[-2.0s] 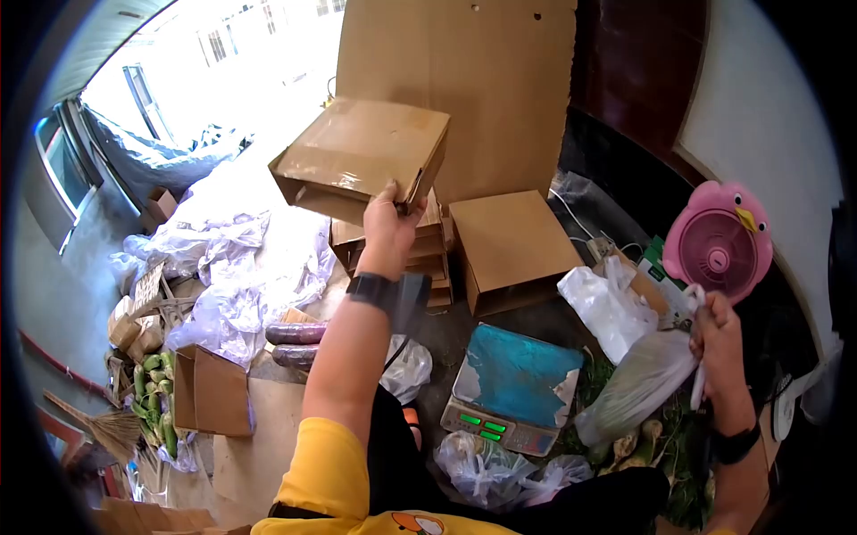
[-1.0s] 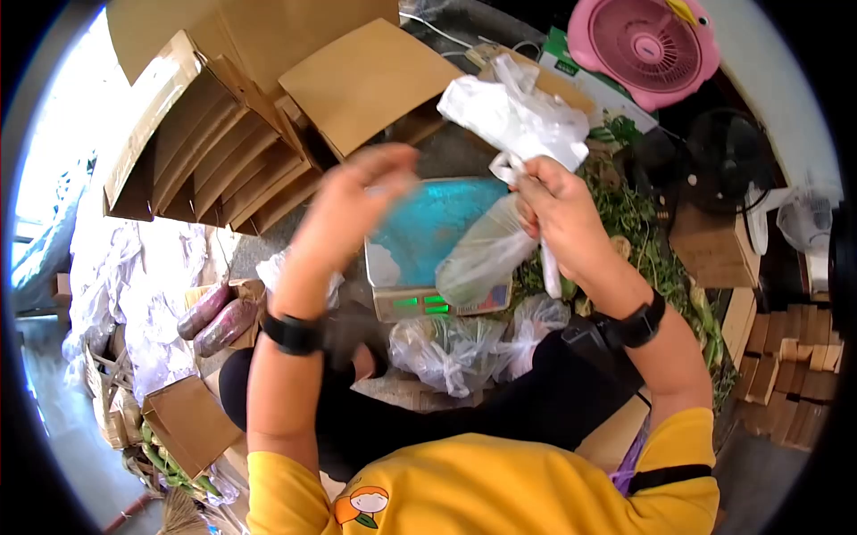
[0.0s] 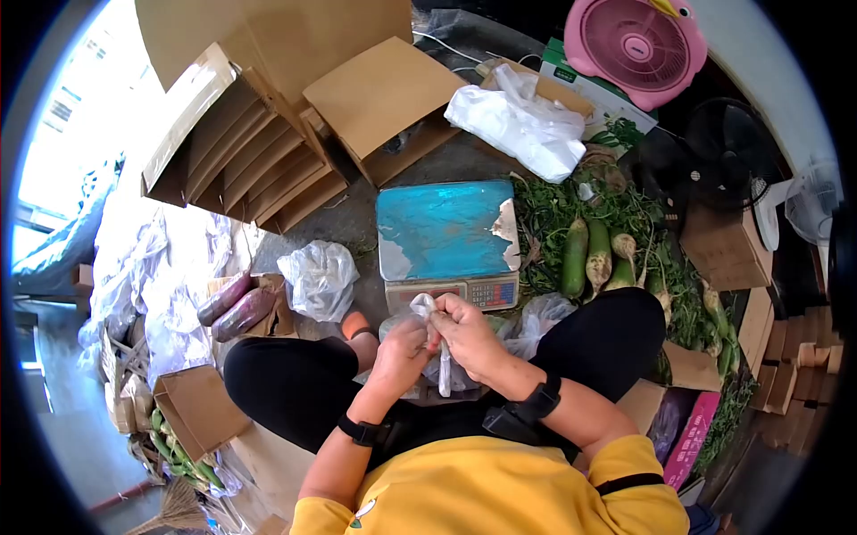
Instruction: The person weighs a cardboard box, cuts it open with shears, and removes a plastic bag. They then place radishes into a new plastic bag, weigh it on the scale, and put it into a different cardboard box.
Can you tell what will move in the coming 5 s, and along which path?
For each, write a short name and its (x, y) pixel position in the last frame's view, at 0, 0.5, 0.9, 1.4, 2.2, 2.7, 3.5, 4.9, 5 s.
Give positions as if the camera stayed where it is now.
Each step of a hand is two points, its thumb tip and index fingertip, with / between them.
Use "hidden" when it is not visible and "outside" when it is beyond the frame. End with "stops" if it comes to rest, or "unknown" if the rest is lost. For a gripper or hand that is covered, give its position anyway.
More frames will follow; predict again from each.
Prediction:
translucent plastic bag: (435, 345) (446, 280) (446, 229) (436, 226) (435, 222) (448, 229) (446, 205) (436, 199) (432, 216)
left hand: (430, 351)/(428, 347) (427, 270)/(421, 265) (426, 221)/(424, 221) (423, 216)/(425, 212) (382, 187)/(398, 186) (415, 203)/(410, 189) (364, 202)/(375, 197) (376, 231)/(395, 191) (383, 236)/(399, 191)
right hand: (430, 310)/(425, 316) (431, 217)/(426, 223) (449, 173)/(445, 174) (426, 198)/(432, 191) (489, 166)/(480, 177) (444, 199)/(442, 195) (521, 167)/(508, 169) (473, 171)/(459, 169) (451, 217)/(442, 220)

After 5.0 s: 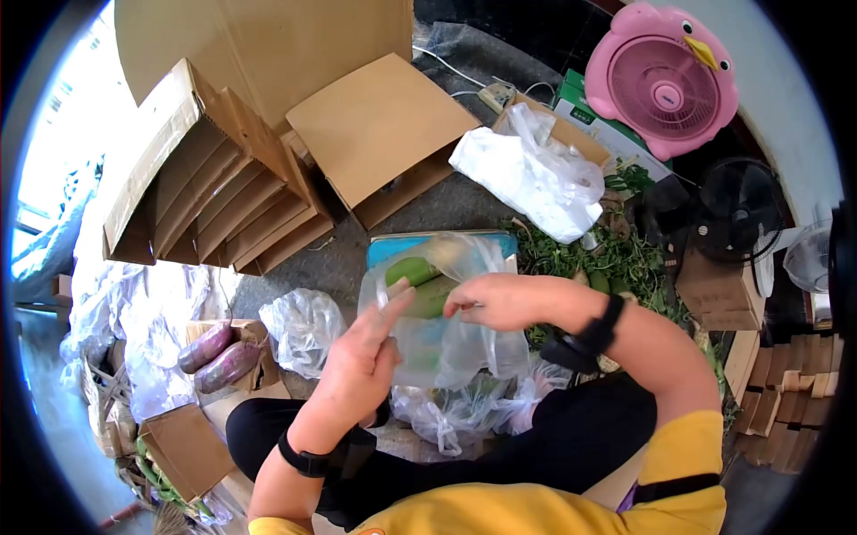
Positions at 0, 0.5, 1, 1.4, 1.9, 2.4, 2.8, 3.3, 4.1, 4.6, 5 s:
translucent plastic bag: (445, 318) (441, 283) (449, 288) (438, 282) (446, 318) (435, 330) (440, 327) (453, 341) (466, 312) (456, 300) (458, 304)
green radish: (418, 269) (418, 269) (430, 251) (409, 256) (469, 306) (788, 310) (683, 299) hidden hidden hidden hidden
green radish: (428, 300) (428, 300) (428, 300) (428, 300) (428, 300) (428, 300) (428, 300) (428, 300) (428, 300) (446, 307) (451, 294)
left hand: (390, 350)/(410, 298) (391, 323)/(391, 259) (390, 312)/(378, 243) (377, 308)/(364, 240) (339, 305)/(350, 249) (338, 293)/(353, 238) (351, 297)/(370, 237) (371, 326)/(400, 257) (371, 341)/(399, 271) (356, 323)/(369, 249) (355, 330)/(369, 257)
right hand: (464, 314)/(451, 312) (483, 239)/(477, 233) (475, 233)/(497, 247) (470, 234)/(474, 244) (470, 174)/(479, 212) (789, 215)/(774, 229) (695, 308)/(692, 312) (617, 283)/(603, 277) (512, 306)/(507, 301) (502, 276)/(496, 274) (494, 293)/(487, 298)

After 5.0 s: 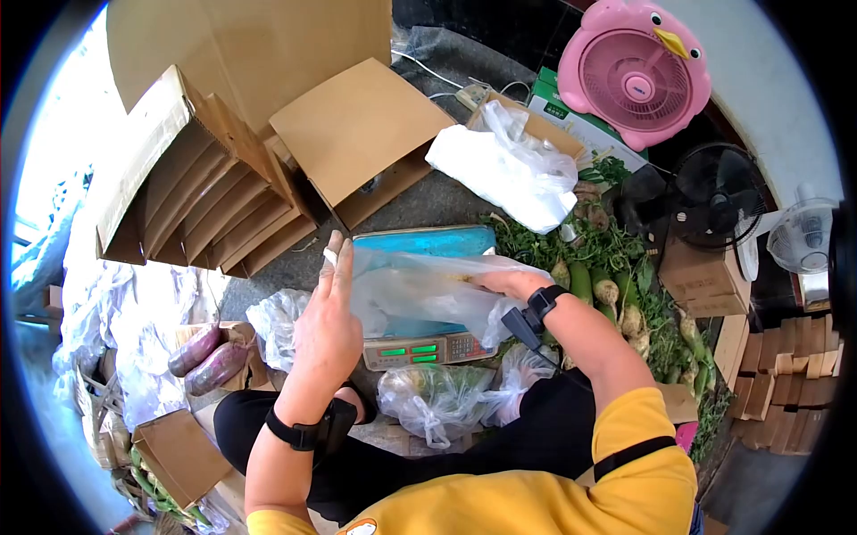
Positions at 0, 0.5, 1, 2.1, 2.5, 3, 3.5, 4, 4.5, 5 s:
translucent plastic bag: (435, 292) (404, 280) (419, 318) (445, 263) (412, 363) (405, 335) (511, 257) (540, 116) (530, 129) (528, 125)
green radish: (428, 284) (410, 276) (398, 353) (775, 232) (674, 254) (626, 289) stops
left hand: (335, 316)/(346, 244) (328, 314)/(326, 278) (365, 286)/(363, 244) (300, 267)/(305, 266) (318, 264)/(326, 258) (334, 249)/(343, 237) (459, 147)/(474, 135) (562, 173)/(570, 131) (506, 155)/(497, 153) (491, 205)/(476, 194)
right hand: (472, 283)/(466, 288) (419, 258)/(430, 254) (416, 297)/(407, 286) unknown

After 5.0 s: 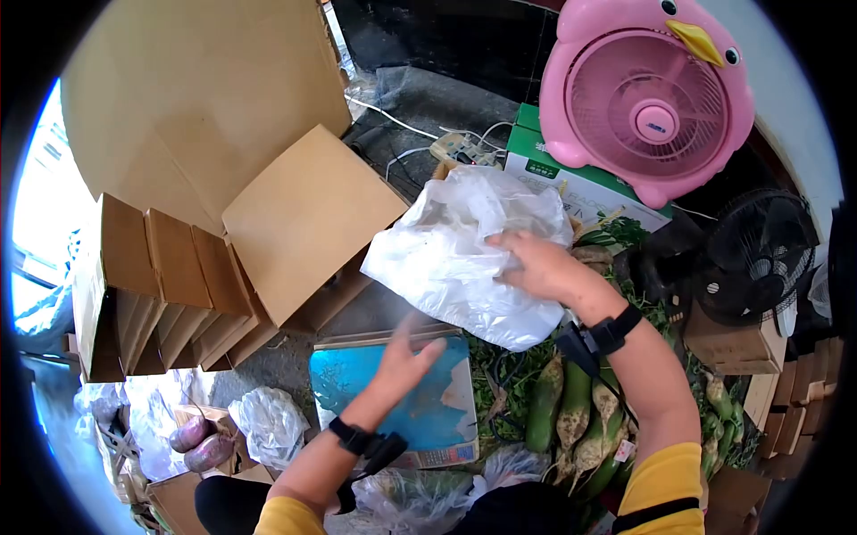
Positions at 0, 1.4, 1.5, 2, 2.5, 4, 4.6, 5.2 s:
translucent plastic bag: (489, 214) (505, 221) stops
translucent plastic bag: (415, 499) (414, 499) (411, 503) (397, 507) outside (359, 448) (356, 445) (362, 434)
left hand: (439, 338)/(427, 315) (403, 533)/(398, 505) (397, 528)/(398, 506) (387, 519)/(389, 515) outside (304, 441)/(318, 442) (301, 434)/(308, 418) (300, 437)/(313, 429)
right hand: (504, 286)/(493, 243) (379, 498)/(377, 486) (389, 511)/(388, 501) (414, 518)/(412, 512) outside (357, 428)/(350, 406) (346, 424)/(343, 413) (376, 390)/(374, 382)

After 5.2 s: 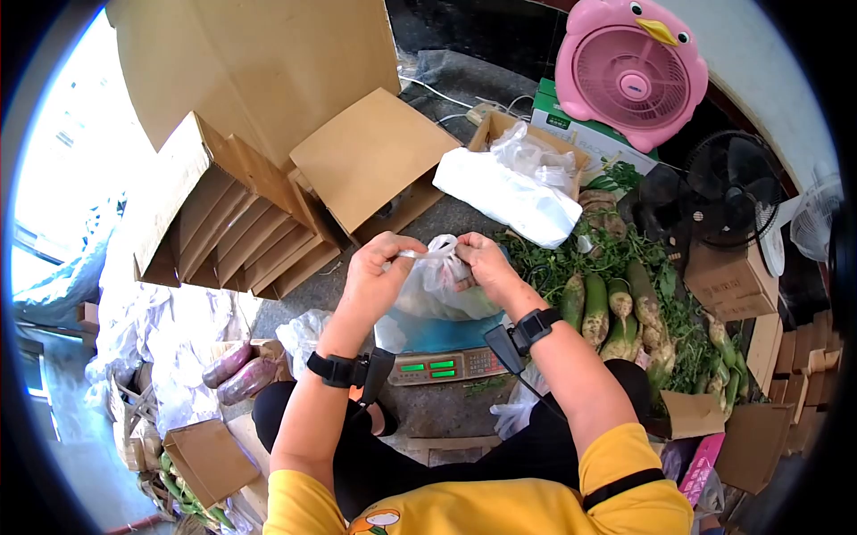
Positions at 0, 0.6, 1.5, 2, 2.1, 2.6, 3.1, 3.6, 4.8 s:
translucent plastic bag: (439, 288) (449, 289) (434, 282) (419, 306) (431, 303) (413, 296) (407, 272) (360, 302) (417, 279)
green radish: hidden hidden (438, 272) (398, 283) (398, 283) (418, 265) (415, 256) (373, 288) (430, 287)
green radish: hidden hidden (451, 297) (460, 324) stops
left hand: (404, 261)/(417, 252) (437, 277)/(440, 255) (324, 246)/(336, 252) (362, 323)/(363, 266) (356, 327)/(365, 269) (342, 329)/(351, 278) (331, 328)/(338, 283) (325, 323)/(305, 299) (408, 303)/(404, 295)
right hand: (453, 247)/(450, 245) (450, 246)/(445, 259) (518, 210)/(517, 214) (438, 292)/(428, 288) (439, 316)/(432, 310) (396, 283)/(396, 283) (374, 275)/(374, 271) (391, 282)/(384, 281) (557, 191)/(565, 182)

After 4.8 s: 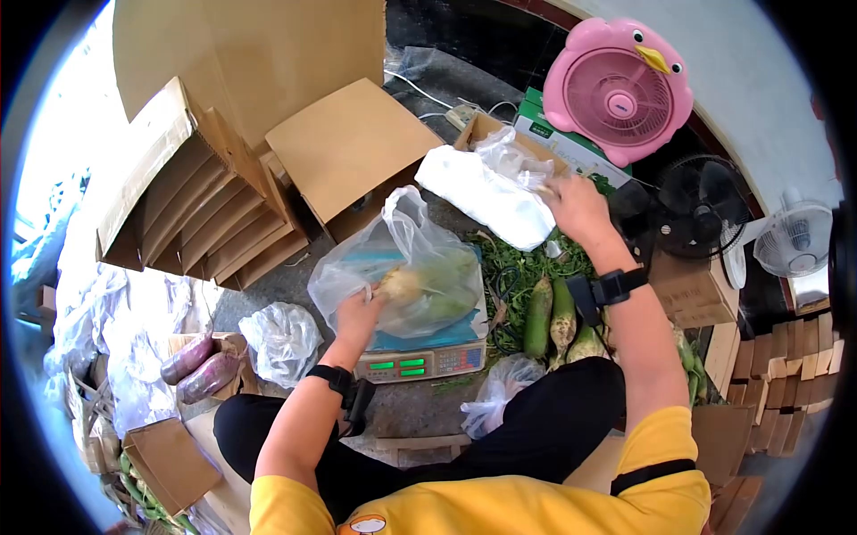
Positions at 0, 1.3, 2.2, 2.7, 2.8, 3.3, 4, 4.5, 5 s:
translucent plastic bag: (395, 274) (409, 289) (422, 291) (400, 335) (405, 337) (400, 334) (412, 330) (408, 332) (401, 335)
green radish: (422, 281) (417, 295) (548, 223) (685, 316) (671, 336) (621, 345) (609, 345) (619, 338) (619, 338)
left hand: (385, 298)/(380, 290) (376, 298)/(379, 289) (370, 282)/(369, 273) (369, 294)/(372, 291) (381, 296)/(385, 291) (382, 288)/(374, 280) (394, 287)/(377, 261) (391, 286)/(372, 251) (345, 340)/(347, 317)
right hand: (547, 196)/(553, 188) (408, 286)/(398, 274) (570, 206)/(571, 173) (705, 308)/(714, 297) (689, 325)/(702, 318) (639, 318)/(647, 325) (622, 315)/(642, 318) (587, 274)/(576, 264) (471, 321)/(470, 320)

